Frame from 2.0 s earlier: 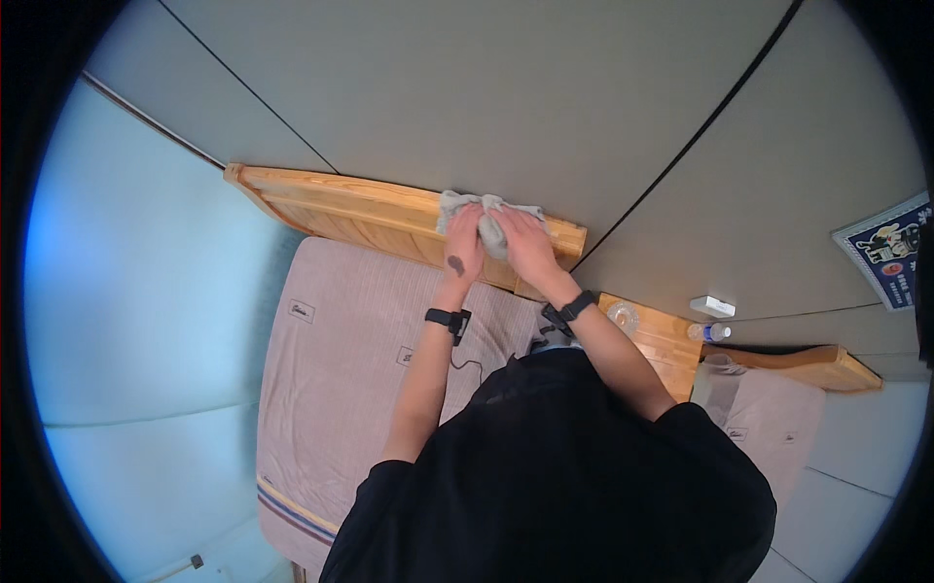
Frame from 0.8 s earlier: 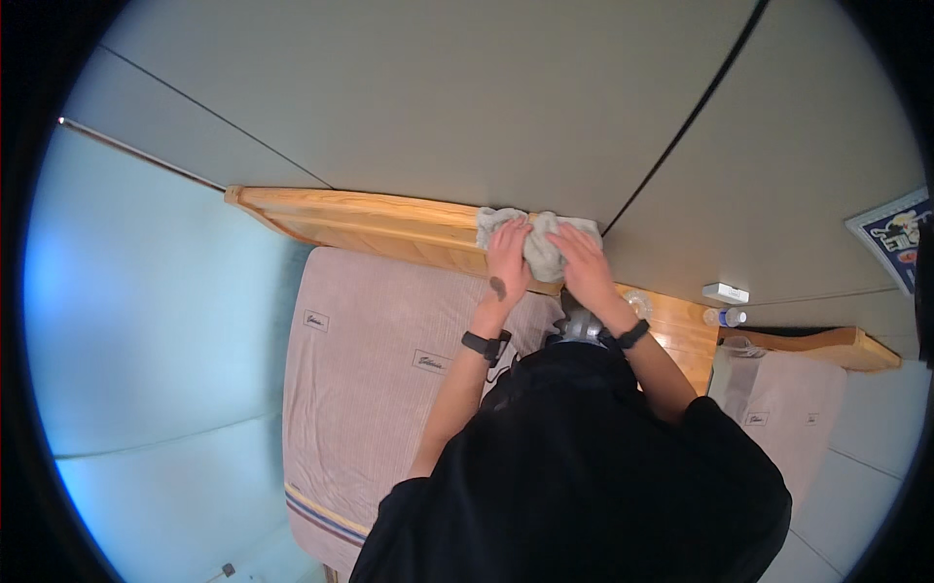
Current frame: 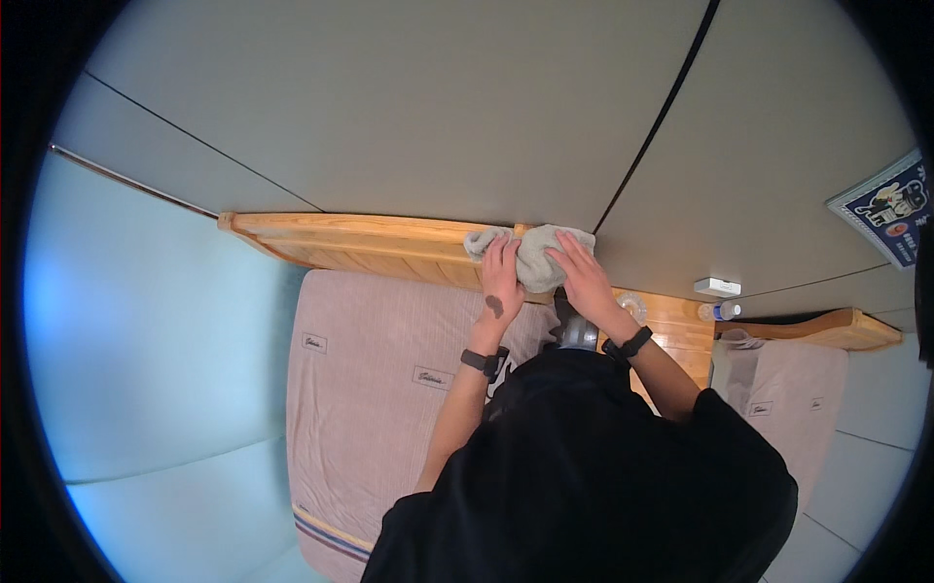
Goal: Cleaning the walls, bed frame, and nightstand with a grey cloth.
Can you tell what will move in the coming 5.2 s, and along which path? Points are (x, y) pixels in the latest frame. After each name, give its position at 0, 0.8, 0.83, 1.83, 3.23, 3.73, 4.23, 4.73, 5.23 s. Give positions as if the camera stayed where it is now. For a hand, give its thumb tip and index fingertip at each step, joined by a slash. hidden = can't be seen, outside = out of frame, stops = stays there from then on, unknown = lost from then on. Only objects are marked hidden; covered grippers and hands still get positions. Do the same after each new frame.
grey cleaning cloth: (534, 252) (563, 196) (589, 183) (609, 157) (473, 244) (475, 239) (547, 281) (481, 278) (513, 293)
left hand: (515, 273)/(516, 241) (524, 225)/(529, 198) (544, 211)/(553, 183) (583, 184)/(606, 146) (471, 254)/(460, 225) (468, 252)/(461, 221) (527, 297)/(533, 269) (472, 292)/(470, 265) (501, 304)/(501, 280)
right hand: (563, 274)/(547, 251) (593, 229)/(578, 208) (621, 215)/(609, 194) (635, 177)/(633, 152) (490, 264)/(477, 236) (491, 252)/(476, 234) (579, 296)/(553, 279) (502, 287)/(483, 273) (531, 308)/(515, 285)

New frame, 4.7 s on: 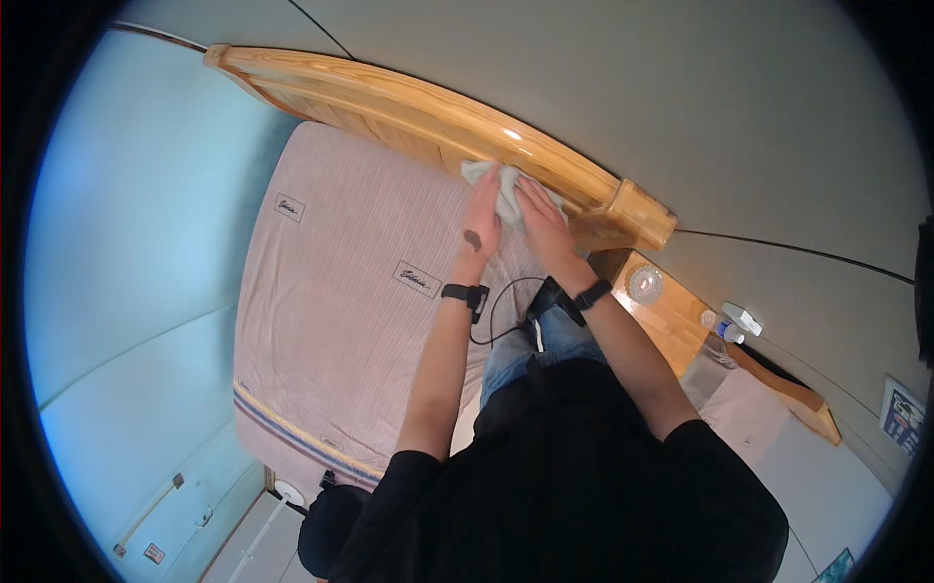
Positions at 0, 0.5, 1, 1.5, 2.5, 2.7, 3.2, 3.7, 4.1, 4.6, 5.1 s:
grey cleaning cloth: (509, 192) (540, 224) (566, 371) (577, 405) (636, 370) (642, 369) (620, 329) (594, 353) (615, 311) (610, 309) (596, 330)
left hand: (492, 205)/(502, 173) (522, 231)/(533, 204) (564, 377)/(559, 362) (572, 402)/(568, 384) (620, 372)/(631, 362) (630, 371)/(641, 363) (606, 334)/(620, 315) (578, 362)/(593, 342) (603, 317)/(618, 298) (597, 316)/(613, 296) (574, 339)/(589, 317)
right hand: (530, 212)/(514, 186) (553, 248)/(547, 216) (591, 362)/(581, 347) (601, 411)/(596, 395) (634, 384)/(645, 369) (638, 381)/(648, 367) (618, 343)/(627, 325) (594, 371)/(597, 351) (616, 327)/(623, 305) (610, 323)/(618, 302) (599, 347)/(605, 327)

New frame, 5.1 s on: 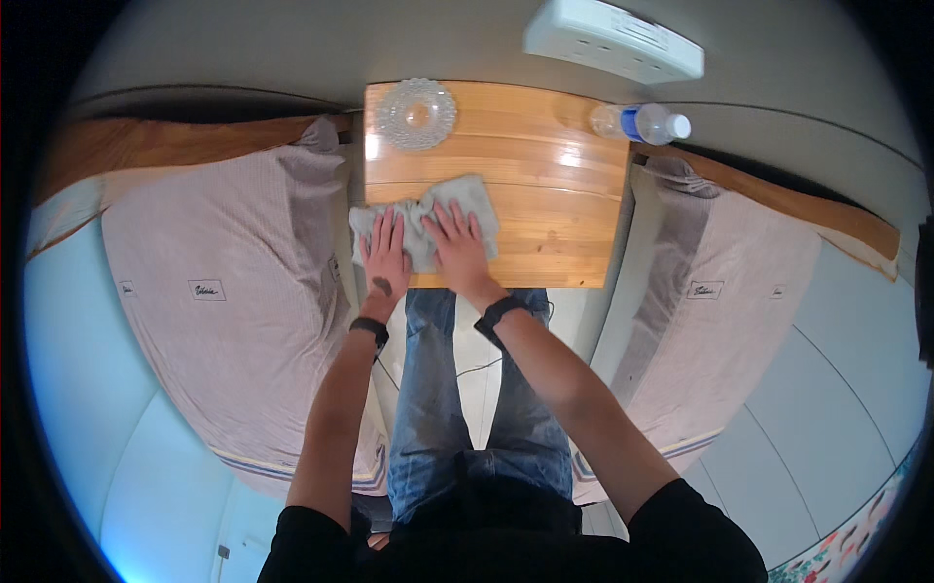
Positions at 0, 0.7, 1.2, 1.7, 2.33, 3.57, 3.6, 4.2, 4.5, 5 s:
grey cleaning cloth: (422, 226) (560, 194) (519, 244) (495, 146) (466, 267) (540, 209) (543, 199) (551, 268) (557, 260) (414, 217)
left hand: (400, 254)/(402, 213) (537, 218)/(548, 176) (507, 273)/(506, 235) (483, 182)/(476, 138) (447, 297)/(454, 259) (512, 233)/(535, 198) (516, 215)/(539, 180) (534, 286)/(548, 254) (541, 277)/(561, 248) (401, 241)/(395, 203)
right hand: (440, 250)/(427, 216) (577, 220)/(568, 191) (538, 274)/(526, 245) (516, 151)/(498, 136) (491, 293)/(474, 270) (566, 240)/(553, 216) (568, 227)/(556, 201) (566, 298)/(561, 274) (562, 291)/(561, 266) (423, 241)/(411, 211)

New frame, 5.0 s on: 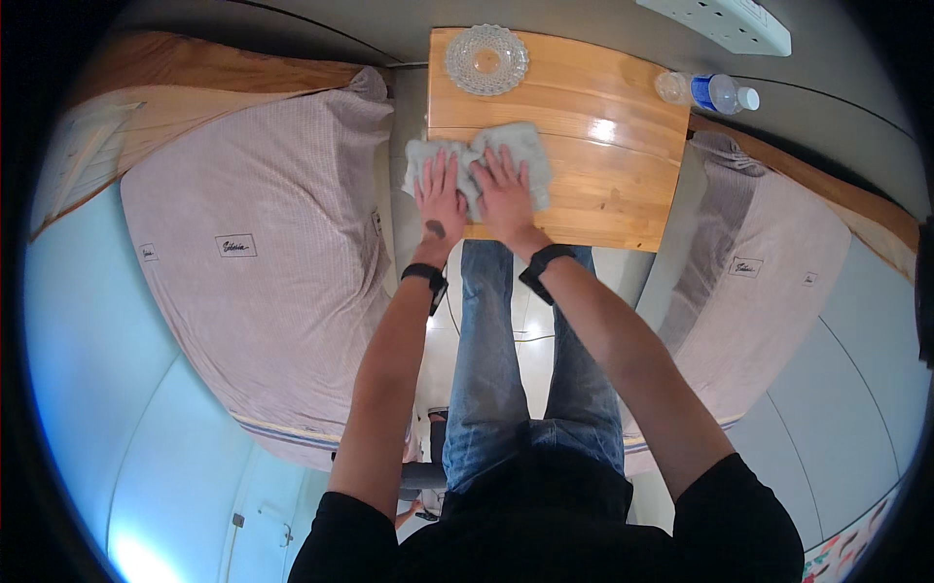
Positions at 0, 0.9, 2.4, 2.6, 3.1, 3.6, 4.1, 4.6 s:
grey cleaning cloth: (474, 171) (602, 222) (885, 308) hidden (893, 203) (893, 209) (892, 211) (894, 221)
left hand: (458, 195)/(455, 155) (578, 247)/(603, 210) (877, 303)/(892, 295) unknown
right hand: (483, 195)/(472, 164) (616, 254)/(613, 232) (879, 335)/(892, 312) unknown

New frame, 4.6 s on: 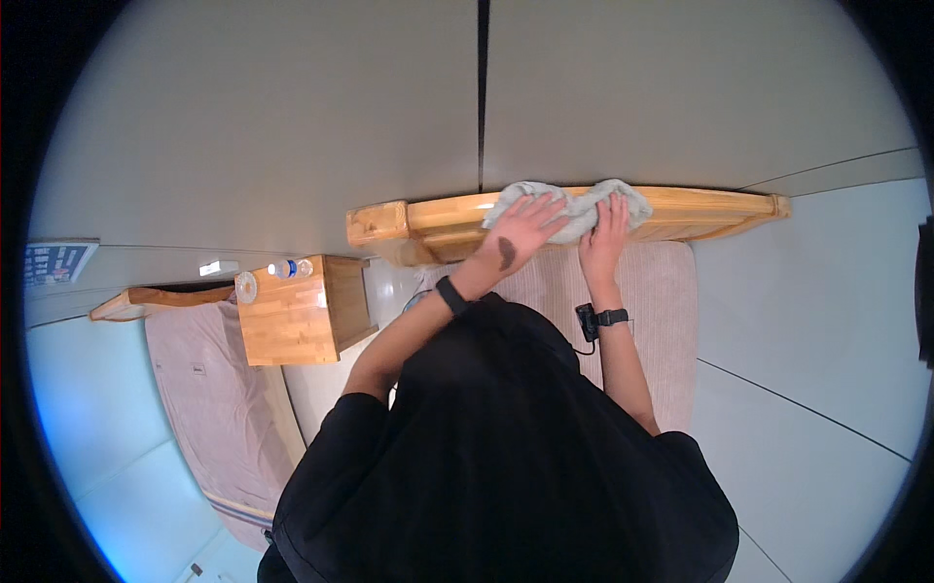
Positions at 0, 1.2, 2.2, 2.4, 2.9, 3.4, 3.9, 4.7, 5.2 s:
grey cleaning cloth: (571, 208) (542, 239) (484, 256) (489, 229) (441, 116) (470, 89) (432, 161) (544, 198) (480, 204)
left hand: (542, 237)/(565, 216) (504, 257)/(528, 243) (466, 261)/(486, 249) (481, 241)/(500, 224) (422, 157)/(434, 138) (453, 141)/(466, 106) (429, 204)/(450, 170) (506, 222)/(530, 201) (445, 237)/(460, 205)
right hand: (594, 228)/(600, 199) (576, 260)/(564, 234) (498, 259)/(484, 240) (498, 246)/(485, 222) (470, 150)/(462, 108) (501, 108)/(490, 55) (490, 181)/(477, 146) (574, 212)/(566, 182) (505, 222)/(491, 193)

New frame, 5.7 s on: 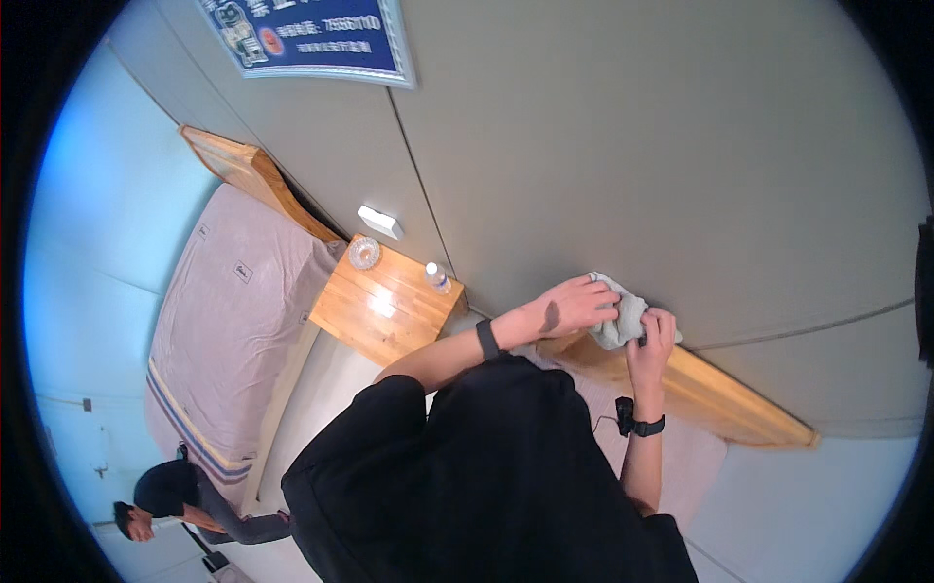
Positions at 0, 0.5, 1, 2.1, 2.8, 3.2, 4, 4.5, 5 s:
grey cleaning cloth: (625, 313) (514, 135) (531, 157) (782, 304) (699, 233) (550, 141) (614, 221) (756, 319) (717, 307)
left hand: (592, 320)/(611, 314) (474, 157)/(482, 117) (531, 189)/(519, 142) (766, 335)/(799, 312) (688, 271)/(721, 241) (565, 189)/(560, 138) (633, 254)/(613, 206) (739, 346)/(761, 322) (710, 330)/(726, 310)
right hand: (639, 335)/(640, 317) (564, 164)/(552, 155) (561, 210)/(548, 182) (778, 340)/(790, 332) (711, 286)/(726, 272) (583, 210)/(585, 181) (650, 267)/(651, 247) (765, 356)/(776, 344) (724, 329)/(732, 326)

